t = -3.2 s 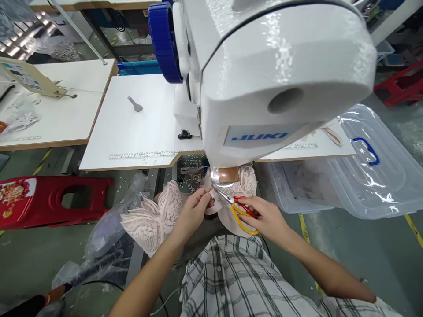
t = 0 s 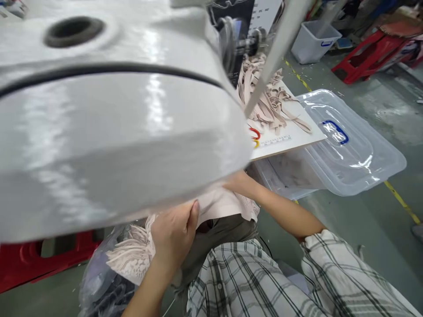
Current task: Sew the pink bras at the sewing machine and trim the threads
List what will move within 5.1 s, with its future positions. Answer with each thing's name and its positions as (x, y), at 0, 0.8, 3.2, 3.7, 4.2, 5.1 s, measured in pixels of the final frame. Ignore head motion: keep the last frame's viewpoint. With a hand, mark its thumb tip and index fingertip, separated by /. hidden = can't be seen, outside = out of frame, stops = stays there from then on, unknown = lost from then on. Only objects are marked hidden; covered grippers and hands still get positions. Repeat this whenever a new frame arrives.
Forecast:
pink lace bra: (215, 203) (224, 200) (214, 217) (217, 218) (228, 217) (219, 246)
left hand: (197, 203)/(198, 204) (202, 203)/(202, 197) (175, 207)/(176, 213) (178, 207)/(179, 212) (187, 205)/(183, 206) (217, 226)/(199, 238)

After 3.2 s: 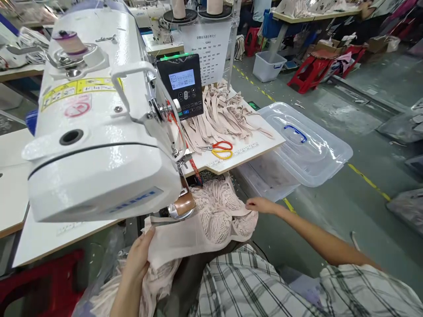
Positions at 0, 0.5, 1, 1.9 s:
pink lace bra: (202, 229) (206, 230) (214, 226) (200, 251)
left hand: (160, 226)/(163, 232) (164, 226)/(166, 230) (173, 222)/(170, 224) (196, 233)/(182, 249)
right hand: (241, 209)/(248, 212) (244, 213)/(244, 206) (241, 199)/(239, 197) (206, 192)/(206, 193)

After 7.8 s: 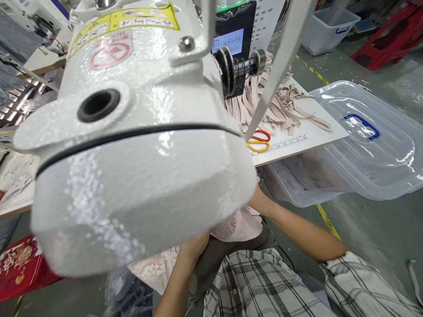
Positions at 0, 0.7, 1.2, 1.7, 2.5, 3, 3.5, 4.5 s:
pink lace bra: (235, 225) (229, 218) (227, 213) (211, 248) (190, 248) (218, 238) (210, 223) (197, 226)
left hand: (208, 209)/(204, 200) (222, 206)/(206, 202) (222, 205)/(199, 197) (160, 222)/(163, 237) (134, 220)/(146, 225) (214, 240)/(207, 257) (214, 234)/(222, 216) (195, 233)/(196, 225)

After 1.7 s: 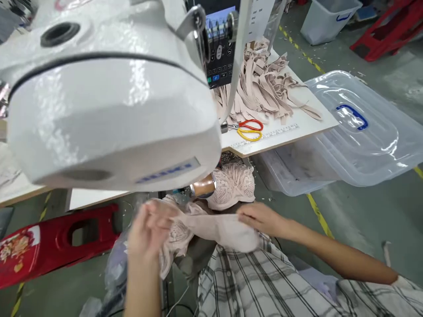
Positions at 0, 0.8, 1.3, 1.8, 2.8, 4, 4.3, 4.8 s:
pink lace bra: (202, 227) (182, 229) (210, 219) (203, 207) (189, 209) (201, 215) (200, 210) (205, 211)
left hand: (152, 203)/(156, 217) (128, 203)/(140, 208) (205, 221)/(199, 236) (206, 216)/(214, 201) (187, 214)/(189, 208) (208, 216)/(208, 207) (207, 215)/(207, 215) (216, 217)/(216, 220)
right hand: (235, 223)/(240, 234) (226, 208)/(226, 210) (202, 221)/(207, 223) (206, 198)/(208, 199) (219, 200)/(218, 204) (213, 215)/(213, 218) (223, 207)/(219, 205) (222, 214)/(223, 211)

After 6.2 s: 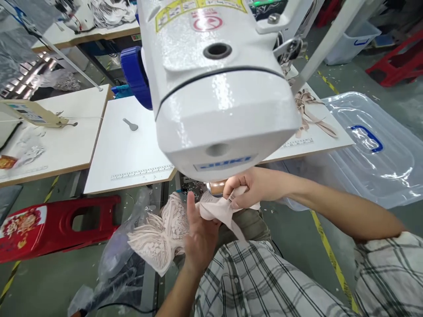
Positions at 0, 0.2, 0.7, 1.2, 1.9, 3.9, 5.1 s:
pink lace bra: (218, 210) (220, 216) (208, 197) (213, 194) (212, 197) (237, 191) (230, 206)
left hand: (192, 234)/(190, 192) (198, 247)/(199, 202) (219, 218)/(221, 196) (218, 206)/(225, 190) (220, 202)/(224, 185) (223, 202)/(220, 176) (251, 234)/(242, 209)
right hand: (231, 207)/(226, 206) (233, 205)/(230, 207) (230, 184)/(242, 187) (230, 185)/(234, 189) (235, 183)/(227, 183) (221, 154)/(214, 148) (241, 200)/(241, 202)

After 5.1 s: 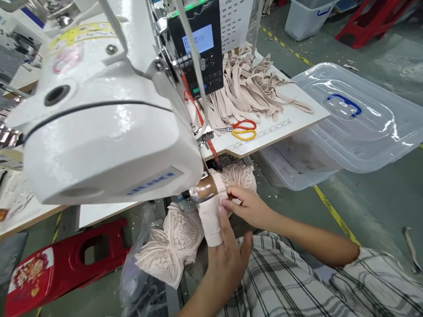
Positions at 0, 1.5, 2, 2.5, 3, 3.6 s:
red and yellow scissors: (241, 130) (241, 130) (235, 133) (250, 196) (224, 223) (218, 229)
pink lace bra: (213, 210) (214, 215) (220, 209) (209, 209) (205, 213) (198, 215)
left hand: (242, 231)/(222, 210) (211, 215)/(215, 231) (208, 210)/(209, 226) (197, 211)/(203, 217) (200, 217)/(204, 224) (190, 214)/(196, 224)
right hand: (221, 201)/(224, 203) (216, 216)/(214, 214) (238, 144)/(233, 138) (252, 193)/(246, 183) (236, 222)/(228, 213) (233, 229)/(221, 214)

